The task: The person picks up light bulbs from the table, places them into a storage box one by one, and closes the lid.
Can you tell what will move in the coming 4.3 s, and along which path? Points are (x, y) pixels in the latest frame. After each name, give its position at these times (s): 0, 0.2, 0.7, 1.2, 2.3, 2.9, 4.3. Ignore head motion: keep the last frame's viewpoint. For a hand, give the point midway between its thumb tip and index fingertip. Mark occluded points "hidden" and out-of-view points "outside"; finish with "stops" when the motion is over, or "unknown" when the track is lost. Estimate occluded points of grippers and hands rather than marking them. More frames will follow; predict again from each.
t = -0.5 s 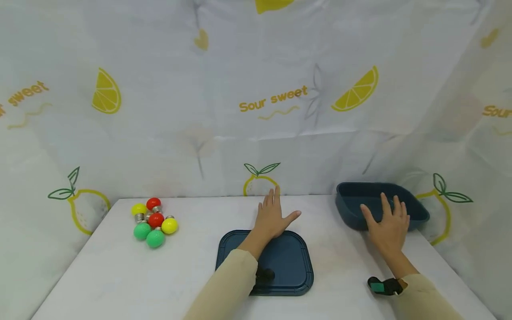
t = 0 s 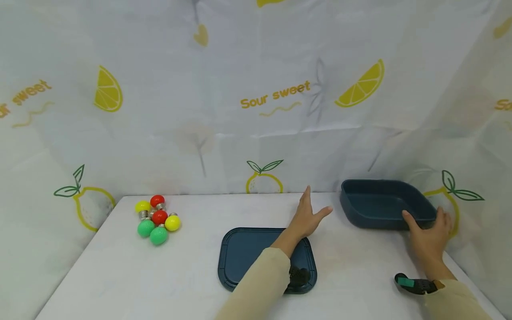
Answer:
dark blue storage box: (387, 204) (386, 204) (376, 206) (368, 207) (330, 204) (300, 202) (265, 202)
left hand: (326, 197) (335, 199) (354, 203) (340, 202) (301, 199) (272, 197) (240, 209)
right hand: (432, 211) (431, 213) (423, 216) (413, 215) (368, 208) (335, 205) (302, 212)

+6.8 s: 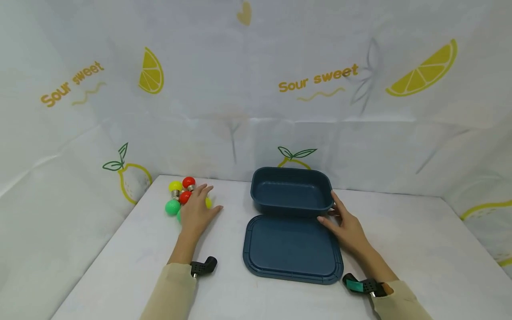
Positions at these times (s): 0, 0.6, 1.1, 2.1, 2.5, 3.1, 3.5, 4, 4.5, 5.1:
yellow light bulb: (208, 203) (211, 203) (214, 200) (241, 193) (262, 184) (270, 189) (271, 190) (274, 189) (291, 185) (301, 182)
left hand: (222, 197) (223, 201) (226, 200) (253, 192) (274, 183) (281, 191) (282, 191) (283, 191) (295, 186) (302, 184)
right hand: (332, 205) (333, 205) (333, 205) (333, 204) (334, 203) (334, 201) (333, 191) stops

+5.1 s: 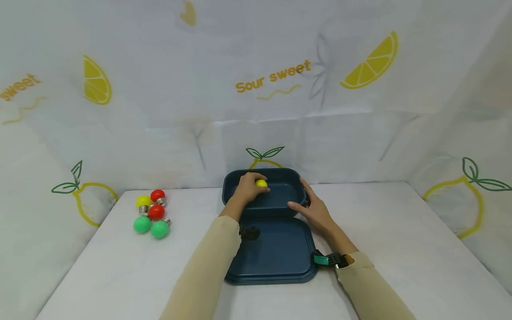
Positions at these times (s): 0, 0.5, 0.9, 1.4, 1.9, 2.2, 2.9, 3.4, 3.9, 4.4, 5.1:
yellow light bulb: (261, 184) (261, 185) (263, 185) (239, 192) stops
green light bulb: (160, 229) (160, 229) (160, 229) (160, 229) (160, 229) (160, 229) (160, 229) (160, 229) (170, 224) (175, 225) (179, 221)
left hand: (275, 184) (276, 186) (277, 187) (264, 176) (222, 186) (192, 195) (173, 206) (183, 217) (191, 221) stops

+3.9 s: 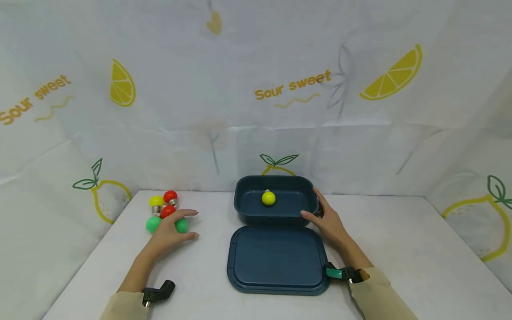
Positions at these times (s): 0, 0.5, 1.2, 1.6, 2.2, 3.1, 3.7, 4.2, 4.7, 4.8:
green light bulb: (182, 226) (186, 227) (190, 224) (200, 216) (233, 188) (252, 193) stops
left hand: (203, 224) (202, 221) (203, 221) (214, 214) (249, 186) (265, 192) (264, 193) stops

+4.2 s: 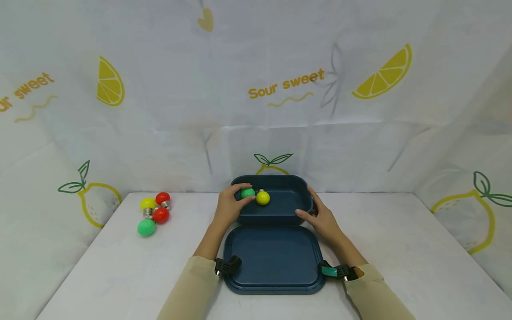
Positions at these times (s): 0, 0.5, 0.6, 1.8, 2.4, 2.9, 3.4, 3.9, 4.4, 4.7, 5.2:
left hand: (258, 193) (260, 195) (261, 196) (264, 196) (265, 199) (261, 187) (232, 198) (181, 216) (166, 219) (166, 221) (161, 219)

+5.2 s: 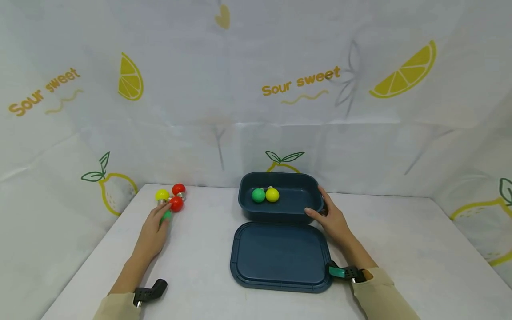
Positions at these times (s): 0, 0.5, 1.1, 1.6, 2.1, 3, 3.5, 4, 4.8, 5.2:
green light bulb: (166, 216) (168, 218) (170, 220) (171, 216) (189, 205) (248, 185) (265, 179) (259, 184) (263, 189) (263, 191)
left hand: (173, 211) (178, 215) (182, 219) (181, 215) (201, 204) (261, 184) (278, 177) (271, 182) (274, 189) (273, 190)

